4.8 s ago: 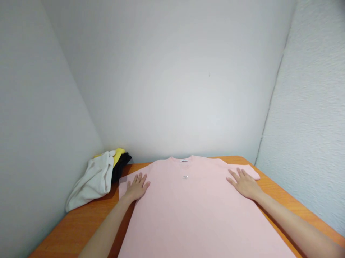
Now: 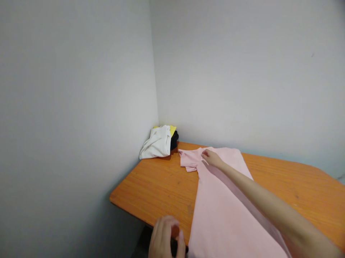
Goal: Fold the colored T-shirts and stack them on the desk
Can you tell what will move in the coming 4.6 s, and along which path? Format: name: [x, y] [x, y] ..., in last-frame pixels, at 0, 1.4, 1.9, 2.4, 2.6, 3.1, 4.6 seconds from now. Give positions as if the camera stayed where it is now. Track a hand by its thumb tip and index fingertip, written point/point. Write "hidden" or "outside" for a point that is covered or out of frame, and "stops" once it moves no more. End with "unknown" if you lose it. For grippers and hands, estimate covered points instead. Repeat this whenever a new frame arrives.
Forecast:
pink T-shirt: [224, 204] [219, 192] [224, 193] [229, 182] [231, 191] [230, 200] hidden
left hand: [177, 217]/[181, 215] [187, 154]/[183, 152] unknown
right hand: [201, 154]/[202, 154] [203, 167]/[209, 159] [202, 170]/[209, 160] [218, 188]/[215, 180] [226, 162]/[224, 158] [219, 161]/[219, 155] unknown

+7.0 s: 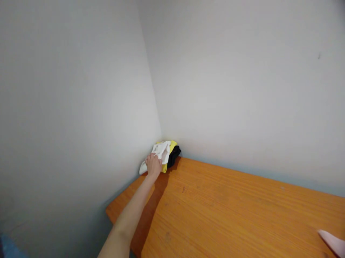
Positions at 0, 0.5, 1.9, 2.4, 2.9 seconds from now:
white T-shirt: [158, 154] outside outside outside outside
left hand: [186, 175]/[182, 165] [180, 232]/[181, 236] [122, 212]/[123, 218] unknown

